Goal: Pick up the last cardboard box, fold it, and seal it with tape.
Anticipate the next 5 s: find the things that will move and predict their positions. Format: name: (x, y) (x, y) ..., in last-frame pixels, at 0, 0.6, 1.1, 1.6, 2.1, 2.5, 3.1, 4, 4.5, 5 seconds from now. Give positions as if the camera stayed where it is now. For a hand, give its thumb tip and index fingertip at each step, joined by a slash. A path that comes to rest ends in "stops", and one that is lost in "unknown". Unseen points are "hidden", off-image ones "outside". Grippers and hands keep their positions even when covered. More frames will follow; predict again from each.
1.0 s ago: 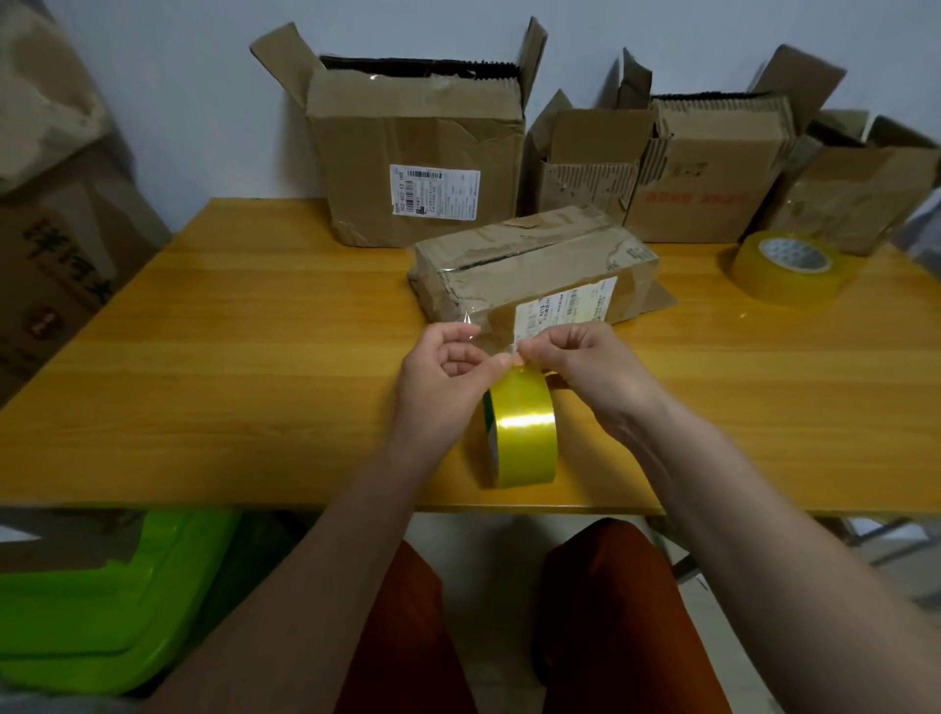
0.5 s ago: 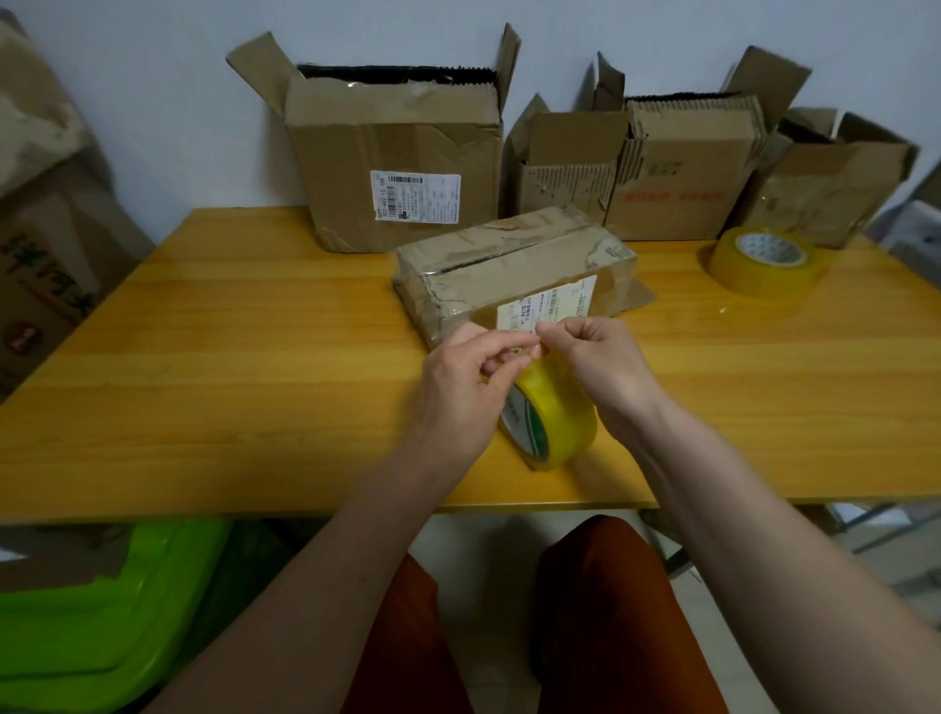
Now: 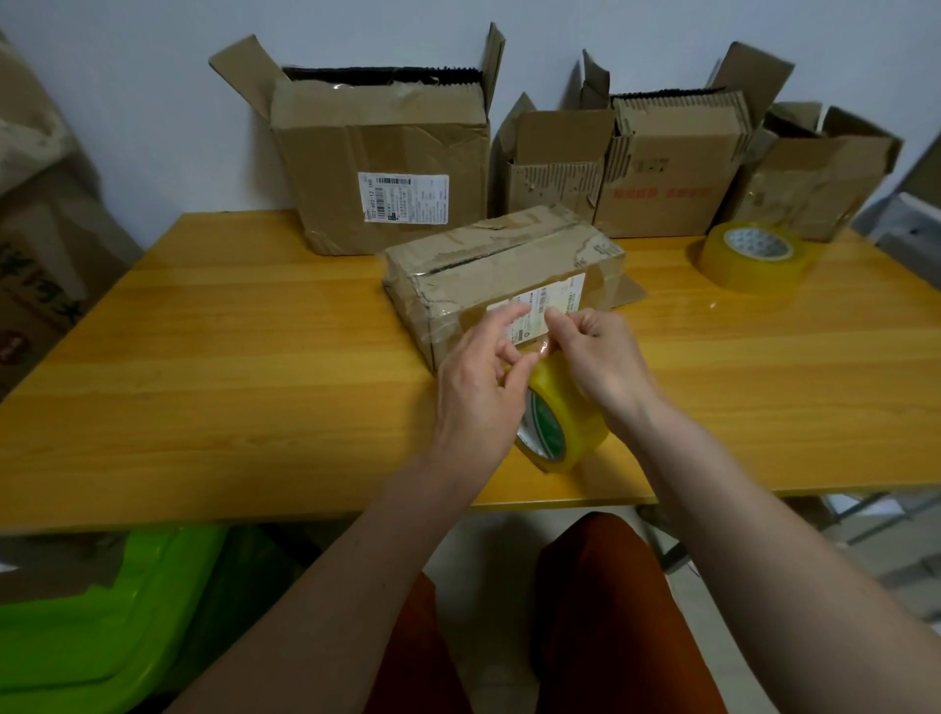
small cardboard box with white label: (503, 277) (503, 277) (503, 277) (518, 289) (503, 297) (485, 325) (504, 310) (520, 301) (525, 292) (517, 298)
yellow tape roll with green core: (560, 412) (552, 401) (592, 387) (670, 360) (688, 361) stops
left hand: (531, 350)/(531, 310) (519, 332)/(523, 334) (559, 335)/(519, 291) (463, 240)/(450, 237) (429, 275)/(420, 283) (431, 331)/(438, 322) (443, 289)/(483, 288) (443, 294)/(484, 298) (429, 281)/(486, 303) (488, 301)/(485, 316)
right hand: (546, 304)/(552, 354) (539, 343)/(529, 321) (586, 327)/(585, 324) (655, 375)/(653, 312) (529, 281)/(546, 264) (550, 245)/(543, 271) (554, 295)/(523, 296) (490, 356)/(516, 286) (449, 359)/(494, 284) (519, 351)/(533, 281)

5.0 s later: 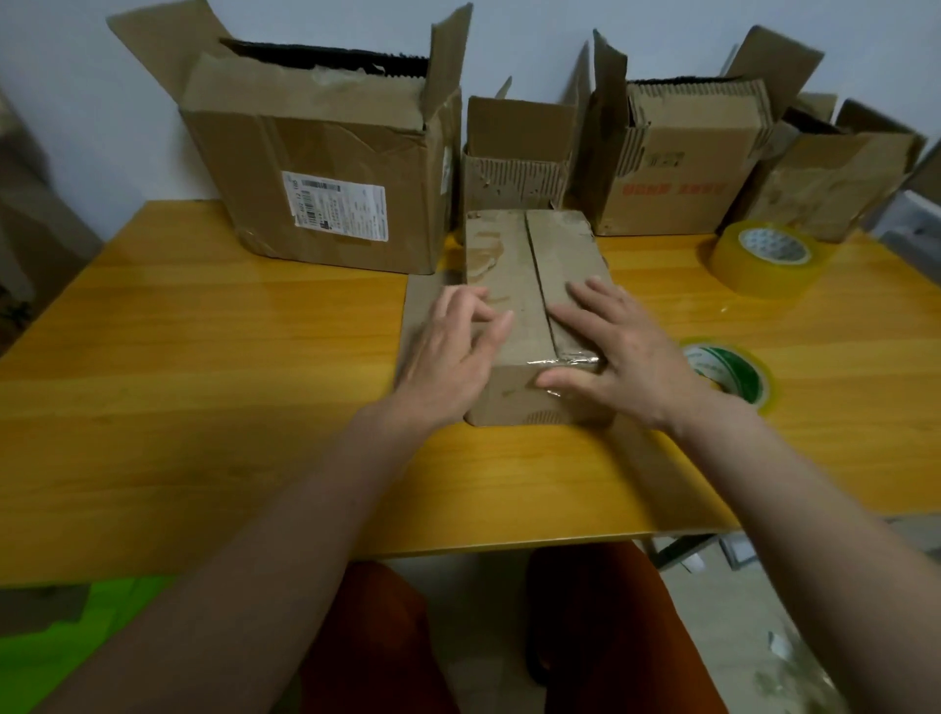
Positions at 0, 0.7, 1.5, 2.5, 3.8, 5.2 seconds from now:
small cardboard box with white label: (532, 312) (539, 309) (427, 357) (390, 262) (287, 375) (153, 211)
left hand: (502, 317)/(496, 330) (543, 387)/(502, 303) (410, 399)/(405, 333) (220, 252)/(205, 267) (153, 405)/(148, 356) (21, 186)/(70, 196)
right hand: (539, 376)/(550, 293) (558, 373)/(574, 310) (497, 288)/(511, 260) (539, 255)/(546, 282) (320, 383)/(365, 337) (175, 186)/(213, 206)

